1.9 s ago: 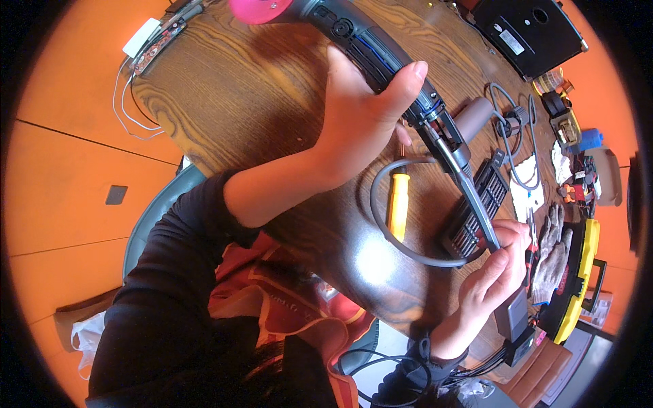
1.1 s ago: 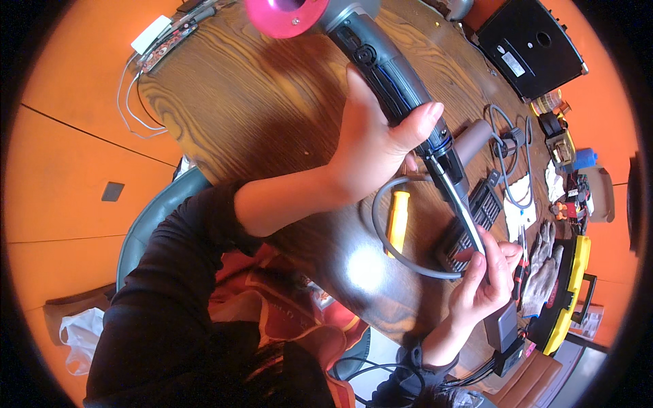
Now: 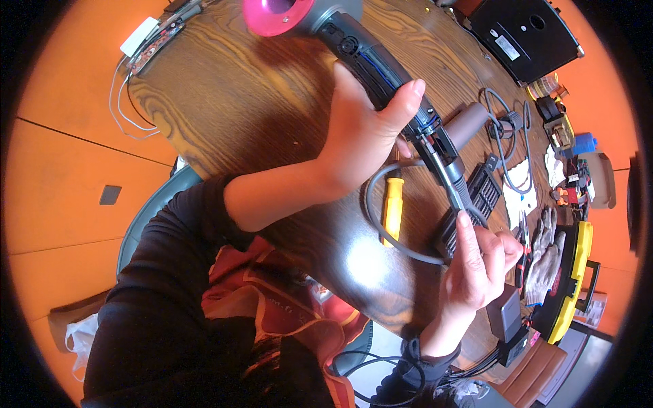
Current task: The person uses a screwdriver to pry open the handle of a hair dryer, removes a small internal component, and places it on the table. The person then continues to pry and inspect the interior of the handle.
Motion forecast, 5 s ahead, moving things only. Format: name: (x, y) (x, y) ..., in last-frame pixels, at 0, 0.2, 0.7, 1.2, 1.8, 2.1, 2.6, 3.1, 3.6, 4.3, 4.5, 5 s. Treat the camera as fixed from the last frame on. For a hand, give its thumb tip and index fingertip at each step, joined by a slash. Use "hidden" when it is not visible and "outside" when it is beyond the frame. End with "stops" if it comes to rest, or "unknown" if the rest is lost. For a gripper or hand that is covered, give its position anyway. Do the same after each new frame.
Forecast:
grey and pink hair dryer: (371, 64) (374, 62) (375, 69) (378, 74) (384, 84) (387, 84) (385, 85) (388, 80) (388, 80) (386, 81) (384, 81) (379, 79)
slim grey precision screwdriver: (455, 202) (458, 206) (454, 208) (455, 218) (456, 219) (454, 213) (453, 213) (450, 215) (450, 216) (443, 217) stops
left hand: (426, 88)/(387, 72) (427, 88)/(389, 70) (427, 94)/(393, 76) (431, 103)/(395, 79) (435, 113)/(399, 92) (433, 112)/(395, 90) (430, 110)/(396, 93) (437, 115)/(401, 87) (436, 112)/(400, 87) (421, 110)/(411, 94) (406, 99)/(420, 113) (403, 100)/(428, 112)
right hand: (459, 233)/(464, 211) (464, 232)/(475, 203) (460, 233)/(468, 207) (460, 232)/(472, 208) (445, 237)/(450, 224) (460, 233)/(472, 207) (444, 233)/(452, 216) (454, 237)/(461, 214) (449, 235)/(458, 213) (450, 246)/(459, 224) (448, 243)/(452, 225) (443, 244)/(453, 225)

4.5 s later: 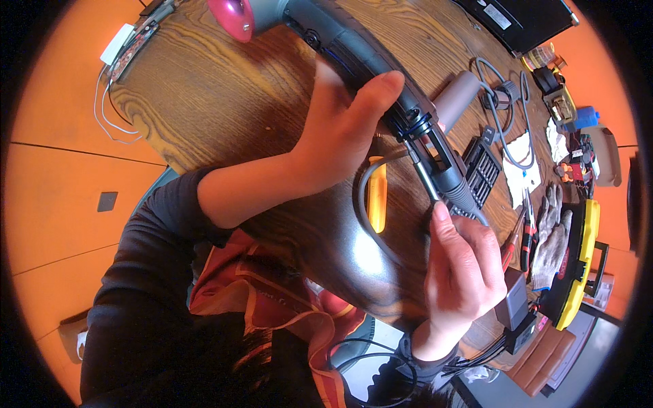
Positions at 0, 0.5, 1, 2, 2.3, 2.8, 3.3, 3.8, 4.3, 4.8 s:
grey and pink hair dryer: (352, 51) (343, 48) (326, 48) (336, 50) (352, 56) (354, 58) (355, 60) (355, 61) (361, 63) (373, 63)
slim grey precision screwdriver: (433, 196) (433, 197) (431, 205) (441, 200) (448, 198) (450, 200) (446, 198) (443, 193) (449, 196) (461, 202)
left hand: (376, 68)/(399, 84) (371, 67)/(406, 81) (364, 74)/(425, 85) (376, 70)/(401, 66) (404, 87)/(380, 59) (406, 86)/(387, 64) (393, 81)/(394, 69) (397, 86)/(392, 70) (418, 101)/(394, 79) (431, 114)/(403, 68)
right hand: (440, 228)/(443, 207) (435, 228)/(443, 206) (435, 233)/(449, 210) (439, 217)/(454, 203) (452, 214)/(460, 211) (451, 212)/(463, 203) (445, 212)/(452, 207) (443, 210)/(449, 204) (452, 209)/(461, 196) (459, 210)/(477, 199)

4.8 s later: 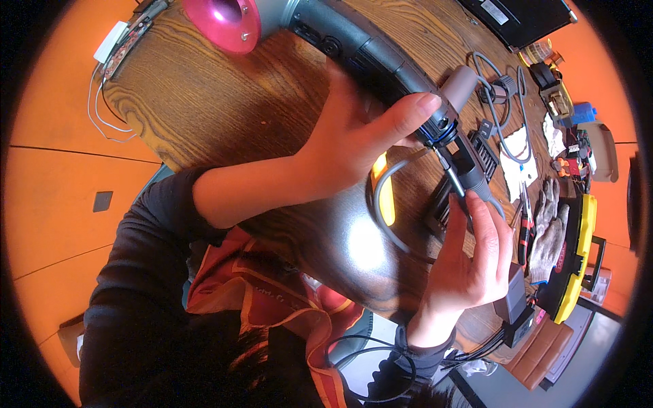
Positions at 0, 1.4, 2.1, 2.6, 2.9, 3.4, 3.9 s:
slim grey precision screwdriver: (460, 196) (474, 187) (470, 180) stops
left hand: (430, 108)/(401, 62) (429, 123)/(430, 79) (421, 111)/(420, 57) stops
right hand: (458, 204)/(476, 193) (473, 198)/(487, 183) (465, 196)/(483, 178) stops

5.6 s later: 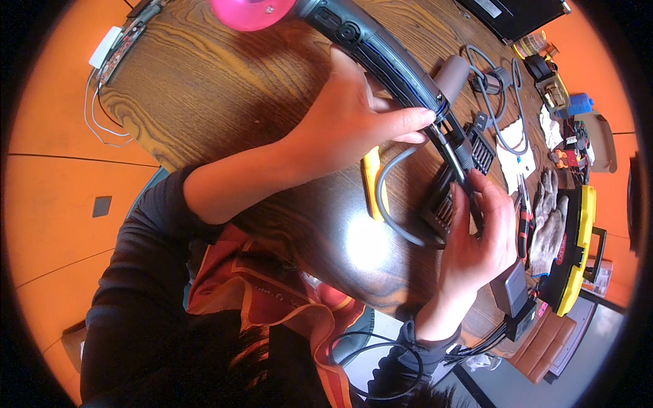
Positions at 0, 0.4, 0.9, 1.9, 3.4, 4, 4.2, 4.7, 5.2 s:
grey and pink hair dryer: (375, 49) (381, 54) (378, 49) (360, 33) (370, 40) (372, 41) (376, 44) (365, 55) (375, 67)
slim grey precision screwdriver: (463, 182) (458, 180) (459, 182) (458, 172) (466, 179) (468, 185) (462, 185) (510, 180) (538, 204)
left hand: (420, 119)/(403, 64) (424, 125)/(407, 72) (426, 130)/(408, 67) (411, 97)/(394, 38) (419, 94)/(394, 36) (417, 95)/(393, 39) (419, 100)/(399, 48) (404, 88)/(394, 72) (390, 80)/(390, 77)
right hand: (458, 188)/(476, 177) (455, 194)/(465, 177) (458, 190)/(468, 176) (454, 191)/(472, 183) (465, 196)/(482, 176) (473, 195)/(486, 178) (470, 195)/(481, 174) (500, 196)/(510, 183) (518, 203)/(519, 199)

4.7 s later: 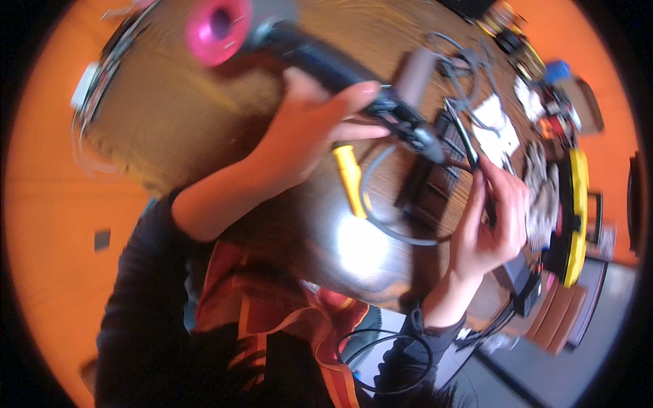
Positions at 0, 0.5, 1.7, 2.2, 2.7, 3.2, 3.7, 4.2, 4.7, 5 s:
grey and pink hair dryer: (318, 61) (327, 71) (325, 69) (325, 69) (325, 68) (324, 69) (323, 67) (321, 47) (351, 61) (350, 55)
slim grey precision screwdriver: (470, 155) (518, 176) (489, 149) (483, 161) (477, 174) (469, 187) stops
left hand: (359, 86)/(350, 72) (343, 81)/(346, 78) (358, 89)/(347, 75) (358, 90)/(347, 77) (356, 89)/(348, 76) (357, 88)/(350, 78) (359, 89)/(348, 78) (347, 67)/(343, 58) (384, 108)/(369, 63) (374, 101)/(368, 64)
right hand: (477, 174)/(484, 160) (504, 180)/(504, 175) (472, 143)/(476, 142) (473, 140)/(477, 139) (472, 135)/(474, 136) (500, 157)/(505, 156) (486, 154)/(489, 154) (492, 141)/(469, 124) (403, 186)/(388, 151) (407, 178)/(373, 148)

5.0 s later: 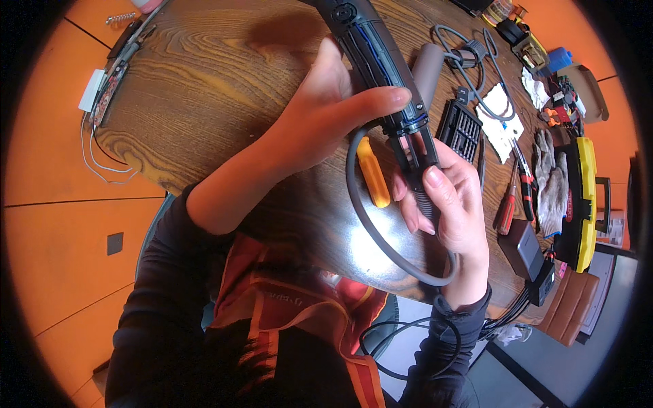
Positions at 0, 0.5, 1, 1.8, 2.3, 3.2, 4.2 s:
grey and pink hair dryer: (371, 49) (369, 53) (366, 53) (327, 50) (322, 47) (303, 36) (325, 37)
yellow-handled screwdriver: (370, 168) (370, 168) (370, 168) (370, 168) (370, 168) (372, 191) (529, 188)
left hand: (398, 93)/(386, 58) (394, 83)/(375, 58) (393, 77)/(388, 52) (343, 34)/(374, 31) (366, 84)/(395, 34) (302, 18)/(320, 14) (350, 53)/(340, 50)
right hand: (431, 166)/(395, 138) (391, 160)/(418, 128) (395, 161)/(417, 122) (385, 177)/(415, 141) (393, 180)/(445, 145) (387, 188)/(375, 172) (546, 199)/(573, 186)

